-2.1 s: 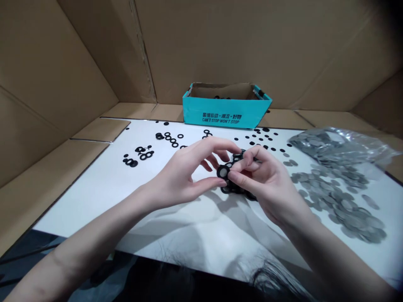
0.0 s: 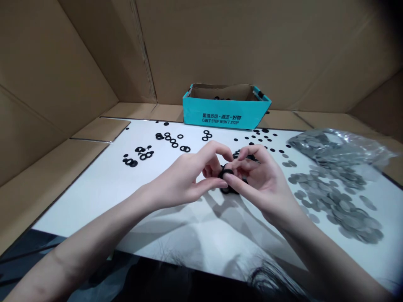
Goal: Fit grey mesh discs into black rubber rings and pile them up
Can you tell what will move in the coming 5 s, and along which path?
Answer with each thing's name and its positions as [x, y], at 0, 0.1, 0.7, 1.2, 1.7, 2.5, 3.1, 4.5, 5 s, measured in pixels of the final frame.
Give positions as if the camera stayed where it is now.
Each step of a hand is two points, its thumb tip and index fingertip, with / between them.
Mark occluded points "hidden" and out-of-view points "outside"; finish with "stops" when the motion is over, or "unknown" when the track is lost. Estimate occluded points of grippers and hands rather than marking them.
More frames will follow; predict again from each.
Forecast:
left hand: [223, 180]/[228, 168] [223, 181]/[228, 167] [218, 177]/[223, 173] [218, 179]/[224, 169] [219, 175]/[222, 164] [230, 176]/[228, 146] [234, 183]/[224, 142] [169, 143]/[173, 145] [168, 141]/[169, 140]
right hand: [222, 176]/[239, 164] [222, 174]/[240, 163] [221, 181]/[231, 169] [221, 179]/[236, 164] [220, 179]/[230, 162] [225, 179]/[240, 159] [222, 180]/[239, 158] unknown

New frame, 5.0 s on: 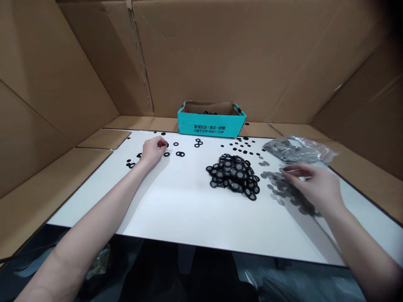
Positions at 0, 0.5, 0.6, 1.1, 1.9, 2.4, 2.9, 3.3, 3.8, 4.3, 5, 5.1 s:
black rubber ring: [167, 145] [196, 151] [203, 158] [207, 163] [209, 166] stops
grey mesh disc: [281, 171] [228, 160] [214, 163] [209, 165] [210, 169] stops
left hand: [166, 147]/[166, 147] [198, 154]/[194, 150] [205, 161]/[202, 156] [208, 169]/[208, 157] [210, 168]/[211, 159] [209, 170]/[209, 162] [207, 174]/[208, 168] [205, 173]/[209, 166] stops
right hand: [284, 172]/[285, 173] [229, 157]/[231, 157] [214, 160]/[215, 156] [209, 162]/[215, 158] [210, 173]/[216, 164] [213, 173]/[222, 164] [212, 175]/[224, 166] [212, 173]/[222, 165] [214, 170]/[227, 165] [213, 172]/[221, 166] [213, 171]/[225, 165] [214, 171]/[227, 167]

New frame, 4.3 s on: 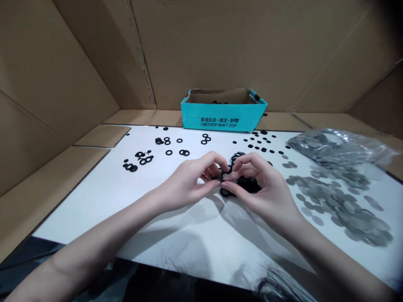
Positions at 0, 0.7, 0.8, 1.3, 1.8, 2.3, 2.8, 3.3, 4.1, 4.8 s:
left hand: [219, 182]/[224, 175] [220, 180]/[223, 171] [219, 181]/[223, 174] [217, 184]/[224, 176] [213, 185]/[222, 179] [215, 186]/[224, 184] [230, 191]/[235, 171] [234, 193]/[242, 173] [227, 187]/[233, 169] [220, 181]/[226, 168]
right hand: [225, 181]/[237, 173] [225, 179]/[242, 173] [226, 180]/[245, 175] [224, 181]/[239, 175] [223, 181]/[243, 177] [226, 181]/[244, 179] [225, 176]/[245, 171] [226, 180]/[239, 172] [225, 179]/[241, 168] [220, 187]/[235, 173]

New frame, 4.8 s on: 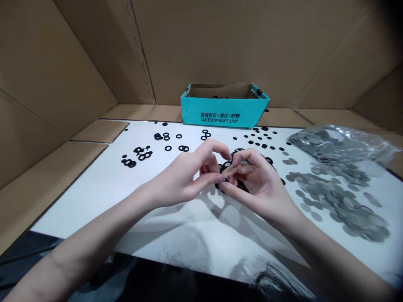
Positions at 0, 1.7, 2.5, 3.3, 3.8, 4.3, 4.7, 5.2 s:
black rubber ring: [168, 148] [168, 148] [168, 146] [215, 163] [220, 168] [222, 173] [221, 178] [219, 181]
grey mesh disc: hidden hidden [324, 169] [217, 165] [220, 167] [222, 171] [221, 178] [219, 180]
left hand: [220, 177]/[227, 164] [167, 149]/[174, 144] [170, 147]/[173, 147] [215, 170]/[216, 150] [221, 170]/[222, 152] [222, 171]/[226, 156] [218, 178]/[225, 168] [216, 180]/[223, 173]

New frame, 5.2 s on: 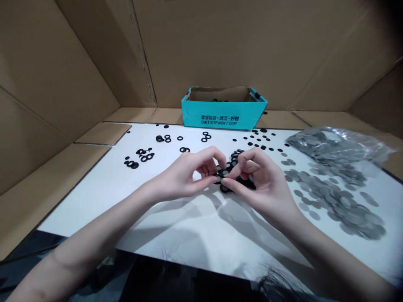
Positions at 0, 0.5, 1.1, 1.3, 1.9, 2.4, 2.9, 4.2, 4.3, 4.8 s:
black rubber ring: [219, 180] [220, 175] [215, 179] [218, 175] [217, 178] [216, 179] [220, 178] [225, 175] [225, 176] [229, 179]
grey mesh disc: [219, 180] [220, 175] [215, 179] [218, 175] [217, 178] [216, 179] [220, 178] [225, 175] [225, 176] [229, 179]
left hand: [216, 179]/[222, 172] [220, 175]/[224, 165] [212, 182]/[225, 174] [217, 179]/[226, 172] [214, 181]/[225, 171] [212, 182]/[226, 178] [216, 181]/[226, 174] [228, 184]/[243, 163] [226, 183]/[246, 162] [233, 194]/[252, 166]
right hand: [224, 177]/[240, 171] [220, 176]/[235, 169] [220, 178]/[234, 172] [222, 176]/[236, 170] [222, 179]/[234, 171] [221, 180]/[237, 175] [223, 179]/[241, 172] [225, 173]/[237, 165] [225, 174]/[235, 163] [228, 176]/[234, 167]

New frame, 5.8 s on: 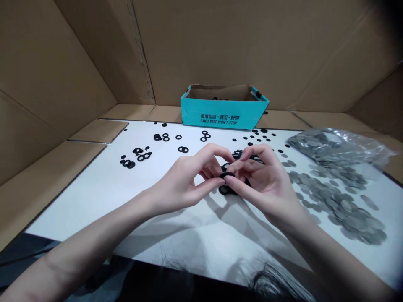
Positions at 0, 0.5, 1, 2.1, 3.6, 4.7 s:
black rubber ring: [227, 175] [224, 177] [221, 182] [226, 177] hidden hidden
grey mesh disc: [227, 175] [224, 177] [221, 182] [226, 177] hidden hidden
black rubber ring: [181, 149] [181, 149] [181, 149] hidden [174, 144] [217, 169]
grey mesh disc: hidden hidden hidden hidden [325, 178] [220, 170]
left hand: [225, 181]/[232, 166] [219, 181]/[234, 166] [212, 181]/[230, 168] [198, 151]/[204, 139] [175, 147]/[177, 143] [220, 175]/[221, 161]
right hand: [223, 177]/[242, 164] [221, 180]/[239, 167] [219, 186]/[233, 172] [227, 175]/[235, 167] [327, 178]/[328, 180] [217, 165]/[223, 156]

